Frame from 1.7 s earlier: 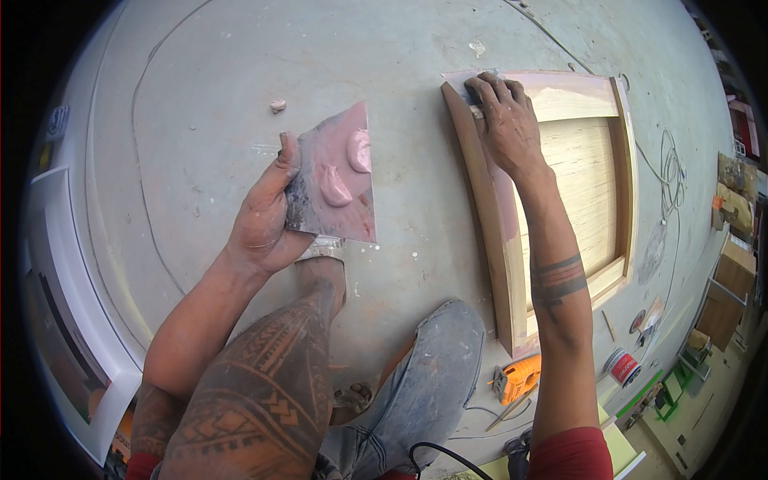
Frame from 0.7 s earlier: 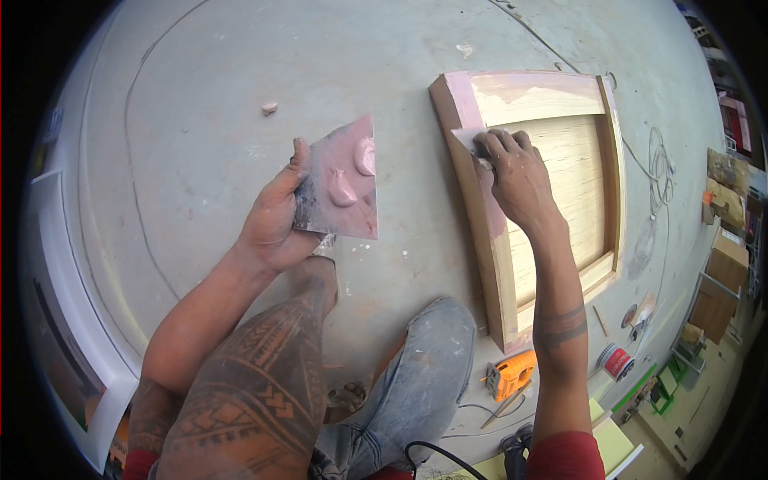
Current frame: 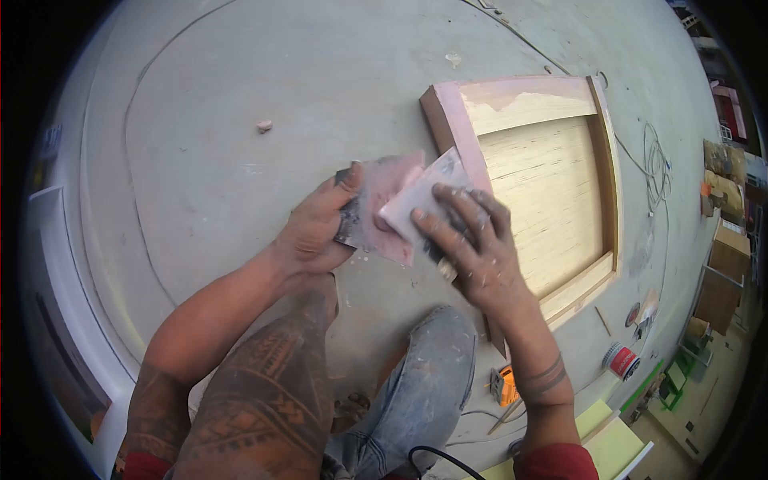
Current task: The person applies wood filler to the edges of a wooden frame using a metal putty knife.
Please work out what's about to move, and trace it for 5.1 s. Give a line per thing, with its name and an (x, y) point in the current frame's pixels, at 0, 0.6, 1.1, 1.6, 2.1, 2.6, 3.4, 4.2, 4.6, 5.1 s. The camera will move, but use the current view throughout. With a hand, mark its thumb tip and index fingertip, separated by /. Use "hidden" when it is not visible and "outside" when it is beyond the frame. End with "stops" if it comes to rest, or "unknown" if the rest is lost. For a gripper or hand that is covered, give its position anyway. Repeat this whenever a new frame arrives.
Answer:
wide metal putty knife with pink filler: (374, 206) (336, 188) (356, 196) (352, 201) (315, 190) (305, 191) (302, 192) (326, 191) (321, 202) (316, 201)
metal putty knife with wooden grip: (427, 204) (449, 99) (490, 197) (463, 188) (482, 98) (495, 100) (518, 141) (463, 218) (472, 168) (443, 91)
left hand: (354, 158)/(398, 164) (290, 143)/(352, 152) (320, 148)/(372, 162) (336, 155)/(373, 153) (297, 150)/(338, 133) (282, 145)/(325, 131) (281, 143)/(323, 131) (283, 144)/(344, 147) (280, 156)/(340, 160) (275, 152)/(333, 160)
right hand: (445, 245)/(418, 212) (463, 122)/(448, 94) (505, 226)/(493, 193) (472, 234)/(460, 194) (496, 83)/(496, 79) (516, 92)/(506, 80) (539, 133)/(530, 124) (465, 241)/(474, 210) (476, 186)/(482, 176) (447, 102)/(454, 89)

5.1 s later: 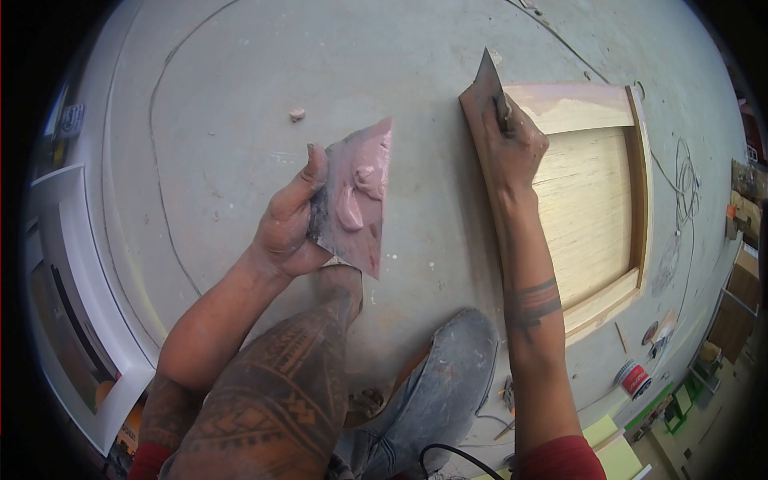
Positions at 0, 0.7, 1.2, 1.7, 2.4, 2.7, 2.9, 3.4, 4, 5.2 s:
wide metal putty knife with pink filler: (353, 199) (365, 206) (422, 222) (410, 225) (447, 269) (449, 254) (439, 255) (421, 251) (413, 235) (379, 206)
metal putty knife with wooden grip: (488, 91) (458, 250) (477, 271) (452, 271) (504, 304) (548, 316) (536, 301) (528, 268) (542, 314) (555, 257)
left hand: (311, 145)/(374, 157) (337, 153)/(395, 165) (408, 201)/(413, 204) (390, 193)/(423, 194) (421, 293)/(460, 287) (436, 285)/(457, 248) (424, 276)/(455, 246) (416, 271)/(441, 234) (391, 250)/(414, 214) (356, 220)/(360, 172)
right hand: (491, 104)/(499, 91) (466, 283)/(456, 251) (491, 271)/(480, 279) (445, 312)/(435, 296) (535, 313)/(521, 303) (536, 325)/(555, 314) (523, 304)/(546, 295) (514, 275)/(537, 264) (539, 318)/(548, 309) (552, 263)/(548, 268)

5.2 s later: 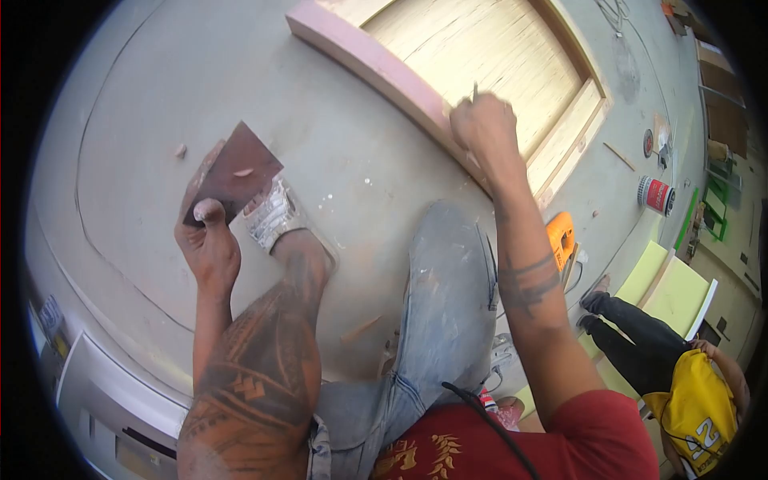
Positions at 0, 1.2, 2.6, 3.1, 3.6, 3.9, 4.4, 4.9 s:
wide metal putty knife with pink filler: (235, 174) (248, 156) (230, 180) (294, 187) (203, 178) (200, 195) (212, 192) (240, 178)
metal putty knife with wooden grip: (470, 101) (445, 132) (481, 126) (326, 142) (366, 81) (289, 16) (384, 66) (508, 178)
left hand: (210, 201)/(213, 162) (195, 170)/(228, 146) (188, 154)/(231, 132) (261, 138)/(314, 132) (157, 161)/(195, 132) (155, 179)/(190, 149) (168, 173)/(202, 142) (201, 150)/(240, 121)
right hand: (468, 108)/(472, 116) (430, 149)/(452, 125) (474, 128)/(479, 137) (360, 189)/(319, 147) (401, 103)/(358, 78) (301, 22)/(279, 7) (411, 80)/(381, 63) (530, 195)/(505, 177)

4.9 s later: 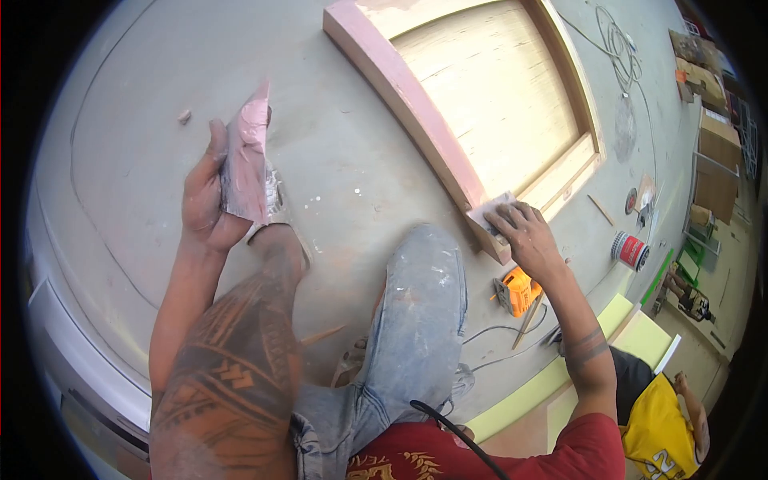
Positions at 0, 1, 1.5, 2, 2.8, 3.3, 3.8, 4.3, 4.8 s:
wide metal putty knife with pink filler: (245, 158) outside (561, 63) (447, 110) (455, 161) (467, 215) (425, 178) (413, 196) (439, 166)
metal putty knife with wooden grip: (493, 214) (530, 196) (442, 231) (453, 213) (442, 246) (455, 252) (465, 244) (455, 250) (462, 228)
left hand: (215, 119)/(260, 101) outside (573, 39)/(583, 57) (472, 79)/(482, 107) (479, 128)/(478, 146) (453, 216)/(466, 206) (432, 149)/(430, 158) (439, 168)/(435, 182) (467, 149)/(481, 165)
right hand: (512, 233)/(491, 212) (551, 205)/(543, 200) (459, 241)/(453, 237) (463, 228)/(462, 216) (430, 244)/(458, 241) (462, 278)/(463, 262) (473, 252)/(470, 244) (447, 257)/(443, 243) (442, 240)/(461, 240)

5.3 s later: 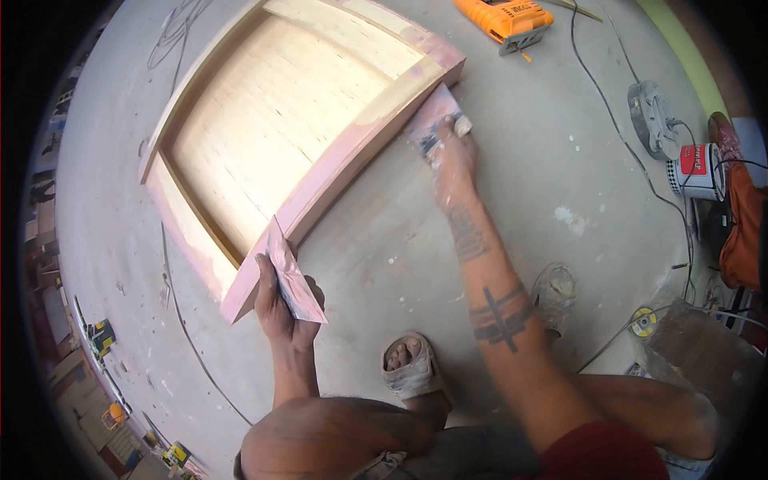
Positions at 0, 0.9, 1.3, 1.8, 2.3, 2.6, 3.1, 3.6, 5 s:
wide metal putty knife with pink filler: (290, 274) (297, 259) (302, 271) (312, 264) (294, 222) (315, 244) (309, 268) (308, 271) (325, 259)
metal putty knife with wooden grip: (436, 122) (404, 136) (428, 114) (421, 120) (357, 234) (444, 82) (417, 91) (396, 55) (369, 98)
left hand: (256, 259)/(276, 233) (258, 240)/(279, 212) (260, 252)/(284, 227) (260, 243)/(292, 217) (328, 266)/(301, 225) (325, 272)/(320, 235) (294, 291)/(313, 246) (289, 296)/(313, 247) (288, 272)/(321, 243)
right hand: (448, 113)/(433, 118) (401, 145)/(406, 128) (424, 115)/(416, 126) (433, 121)/(417, 128) (386, 209)/(368, 201) (452, 72)/(448, 57) (439, 106)/(420, 78) (403, 67)/(403, 58) (383, 109)/(362, 83)

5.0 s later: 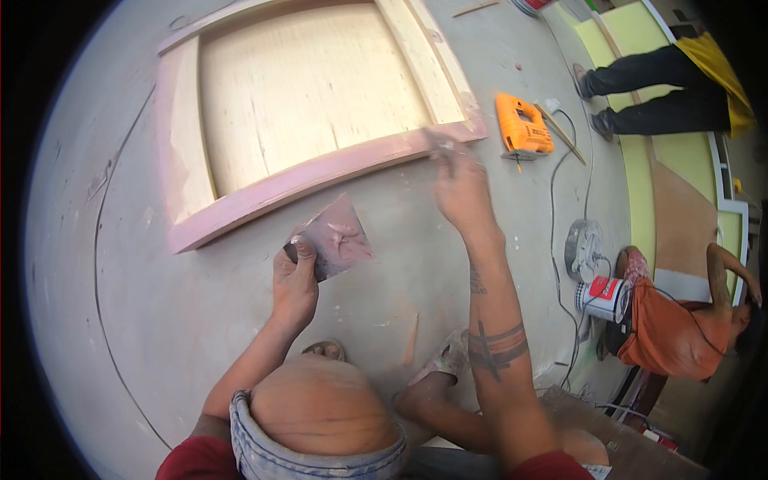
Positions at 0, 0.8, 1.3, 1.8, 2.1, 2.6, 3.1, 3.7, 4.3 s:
wide metal putty knife with pink filler: (332, 240) (335, 243) (323, 241) (333, 241) (337, 246) (320, 236) (316, 208) (354, 241) (344, 234)
metal putty knife with wooden grip: (434, 144) (440, 137) (413, 114) (453, 132) (375, 157) (362, 243) (389, 231) (489, 142) (473, 135)
left hand: (302, 234)/(326, 225) (299, 236)/(325, 232) (286, 237)/(316, 231) (300, 232)/(325, 232) (297, 229)/(331, 229) (297, 214)/(333, 207) (307, 235)/(319, 191) (346, 262)/(361, 226) (334, 250)/(340, 222)
right hand: (439, 158)/(437, 131) (443, 150)/(446, 134) (405, 135)/(406, 118) (458, 147)/(456, 133) (392, 175)/(383, 163) (379, 279)/(346, 263) (419, 251)/(416, 228) (509, 160)/(496, 134) (498, 152)/(482, 126)

